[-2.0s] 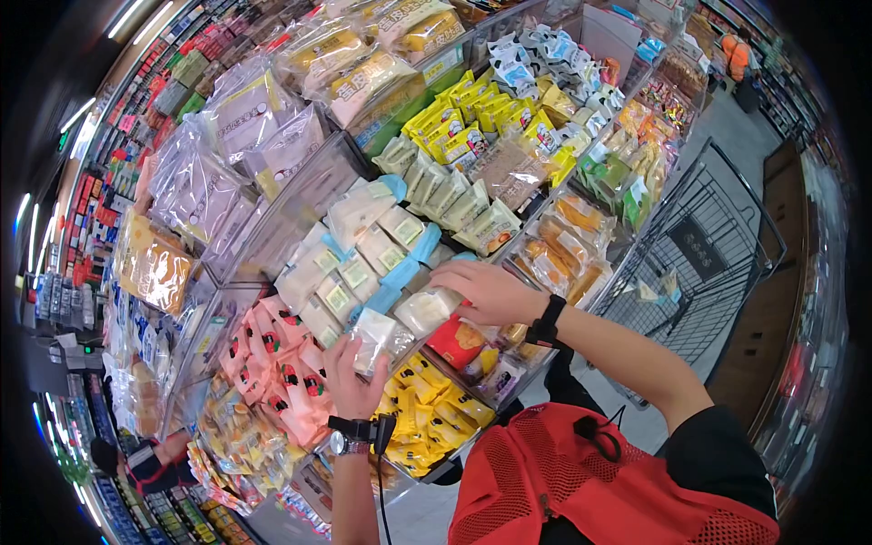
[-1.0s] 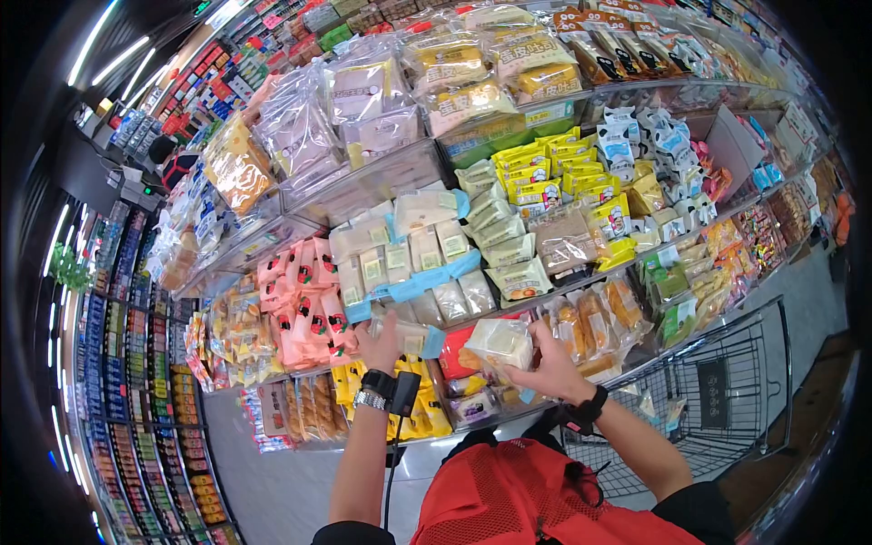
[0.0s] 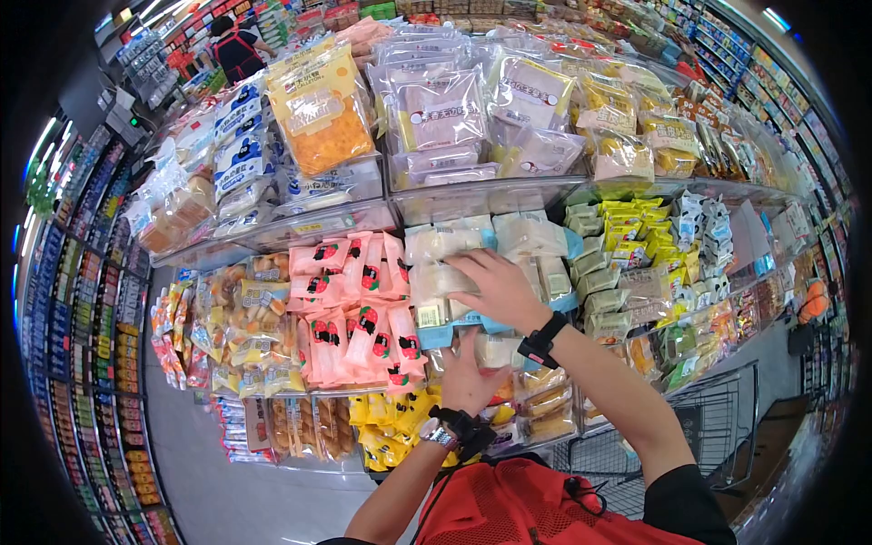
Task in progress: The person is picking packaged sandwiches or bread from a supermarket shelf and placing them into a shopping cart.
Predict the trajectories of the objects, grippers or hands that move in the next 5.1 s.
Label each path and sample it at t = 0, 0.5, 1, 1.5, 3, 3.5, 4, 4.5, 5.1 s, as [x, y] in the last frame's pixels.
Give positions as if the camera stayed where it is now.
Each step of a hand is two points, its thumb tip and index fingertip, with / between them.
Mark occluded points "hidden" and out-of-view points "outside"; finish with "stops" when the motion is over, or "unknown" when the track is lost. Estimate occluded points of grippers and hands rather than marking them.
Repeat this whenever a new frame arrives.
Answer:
wrapped sandwich with blue end: [443, 279] [449, 271] [464, 265] stops
wrapped sandwich with blue end: [497, 350] [504, 350] [488, 331] [491, 342] [477, 335] [461, 322] [458, 332] [454, 343] [456, 353]
left hand: [506, 363]/[466, 329] [485, 367]/[472, 335] [471, 357]/[454, 320] [481, 353]/[472, 314] [491, 356]/[486, 321] [508, 354]/[514, 323] [548, 360]/[542, 316] [537, 361]/[542, 323] [536, 387]/[543, 355]
right hand: [455, 293]/[452, 256] [466, 289]/[468, 248] [542, 246]/[547, 211] [542, 250]/[554, 215] [576, 301]/[588, 265] [630, 455]/[633, 447] [637, 440]/[650, 432] [635, 435]/[640, 434] [636, 443]/[634, 446]

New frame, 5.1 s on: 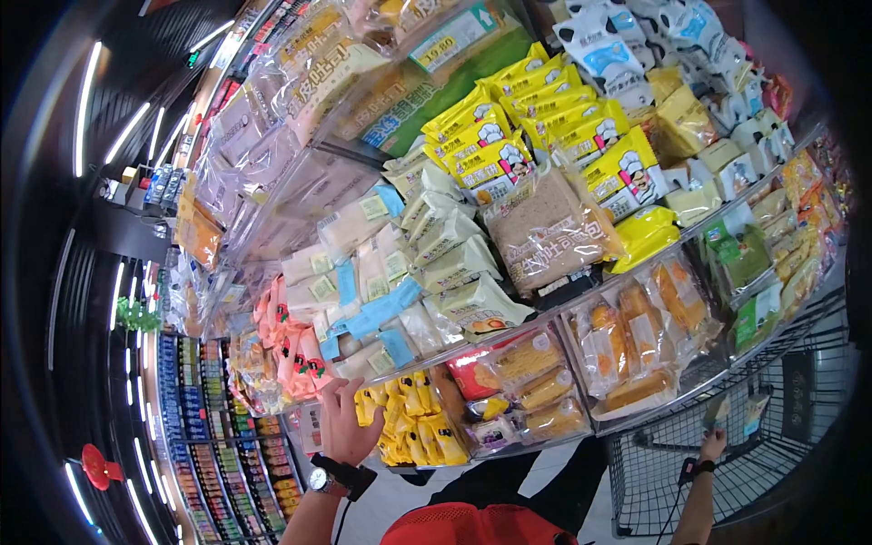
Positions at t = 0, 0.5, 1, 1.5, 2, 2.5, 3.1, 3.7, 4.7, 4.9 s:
wrapped sandwich with blue end: [371, 358] [371, 358] [371, 358] [371, 358] [386, 356] [383, 350] [378, 353] [374, 358] [344, 351] [339, 358]
wrapped sandwich with blue end: [717, 411] [599, 482] [374, 366] [388, 337] [370, 346] [370, 344] [373, 349] [379, 351] [366, 331] [383, 355]
left hand: [377, 404]/[358, 372] [380, 419]/[367, 381] [346, 390]/[334, 354] [378, 361]/[364, 316] [337, 378]/[329, 349] [333, 367]/[323, 340] [329, 375]/[326, 352] [330, 380]/[327, 355] [307, 362]/[304, 337] [295, 360]/[305, 338]
right hand: [717, 423]/[715, 427] [618, 499]/[622, 483] [385, 339]/[388, 330] [377, 361]/[388, 320] [374, 360]/[358, 330] [374, 358]/[360, 323] [384, 358]/[356, 323] [387, 369]/[364, 325] [356, 358]/[366, 320] [361, 363]/[390, 322]

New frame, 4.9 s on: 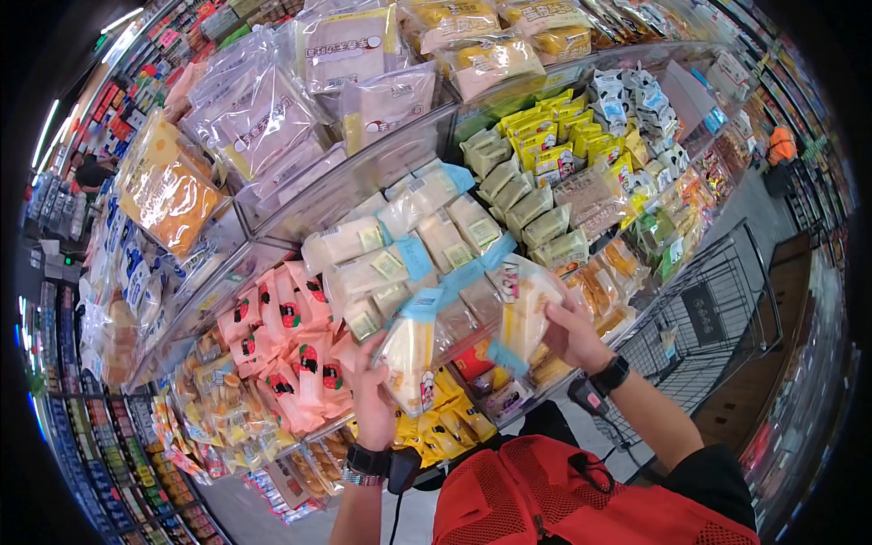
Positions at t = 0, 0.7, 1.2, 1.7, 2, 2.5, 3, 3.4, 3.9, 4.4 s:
wrapped sandwich with blue end: [375, 271] [375, 271] [375, 271] [375, 271] [375, 271] [375, 271] [389, 276] [428, 305] [431, 322] [427, 330]
wrapped sandwich with blue end: [409, 354] [432, 357] [435, 336] [437, 339] [435, 337] [435, 352] stops
wrapped sandwich with blue end: [522, 311] [490, 377] [517, 304] [473, 318] [472, 312] [480, 315] [483, 310] [486, 309] [486, 311] [503, 293]
left hand: [388, 363]/[386, 332] [404, 367]/[431, 346] [430, 369]/[427, 339] [426, 370]/[439, 351] [425, 369]/[432, 341] [364, 305]/[340, 260] [375, 309]/[365, 272] [412, 344]/[400, 310] [423, 348]/[414, 313] [419, 360]/[413, 315]
right hand: [540, 310]/[529, 274] [517, 347]/[489, 335] [518, 330]/[516, 288] [491, 322]/[473, 309] [485, 317]/[463, 300] [503, 335]/[486, 289] [519, 326]/[507, 289] [515, 327]/[508, 287] [482, 341]/[472, 300] [452, 349]/[436, 310]

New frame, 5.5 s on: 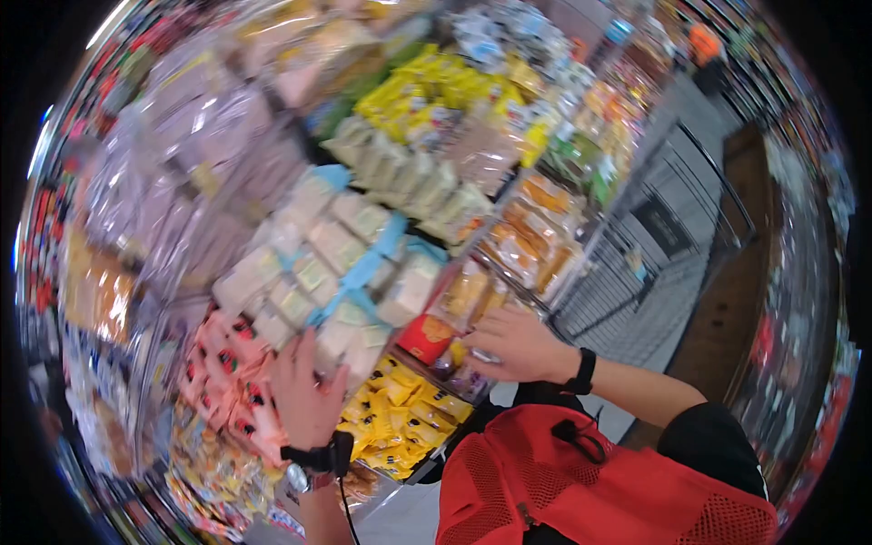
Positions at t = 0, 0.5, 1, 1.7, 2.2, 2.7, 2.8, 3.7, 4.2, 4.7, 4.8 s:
wrapped sandwich with blue end: hidden [611, 246] [590, 262] [609, 266] [638, 273] [381, 309] [382, 306] [377, 295] [386, 284] stops
left hand: [334, 368]/[306, 328] [465, 305]/[425, 299] [560, 378]/[546, 370] [570, 383]/[555, 381] [394, 375]/[364, 357] [353, 387]/[311, 355] [350, 388]/[309, 358] [360, 375]/[315, 339] [240, 315]/[207, 279] [236, 319]/[212, 287] [233, 320]/[209, 292]
right hand: [471, 355]/[467, 341] [647, 275]/[646, 282] [600, 263]/[592, 243] [600, 272]/[599, 271] [638, 284]/[627, 256] [377, 333]/[332, 323] [371, 330]/[327, 319] [359, 342]/[330, 312] [454, 368]/[427, 341] [487, 344]/[466, 317] [480, 345]/[459, 318]

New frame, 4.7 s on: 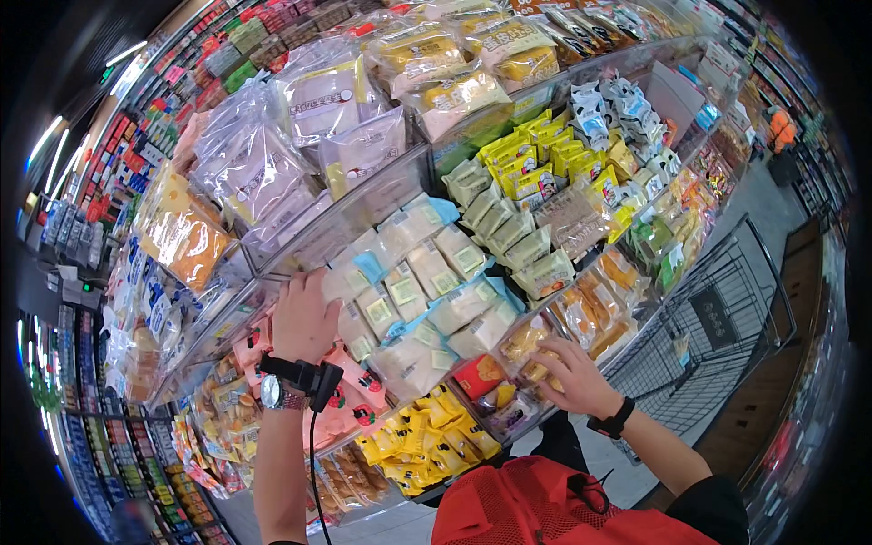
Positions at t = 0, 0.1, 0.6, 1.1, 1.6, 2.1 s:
wrapped sandwich with blue end: [414, 229] [414, 229] [414, 229] [410, 244] [405, 251] [395, 269]
wrapped sandwich with blue end: [349, 278] [347, 279] [346, 270] [344, 281] [336, 290] [331, 292]
left hand: [334, 300]/[321, 266] [332, 300]/[316, 269] [347, 288]/[323, 276] [352, 317]/[326, 298] [332, 319]/[310, 302] [345, 328]/[311, 291]
right hand: [543, 381]/[534, 354] [537, 380]/[528, 353] [523, 376]/[512, 349] [409, 254]/[380, 220] [365, 267]/[363, 228] [346, 269]/[359, 254]

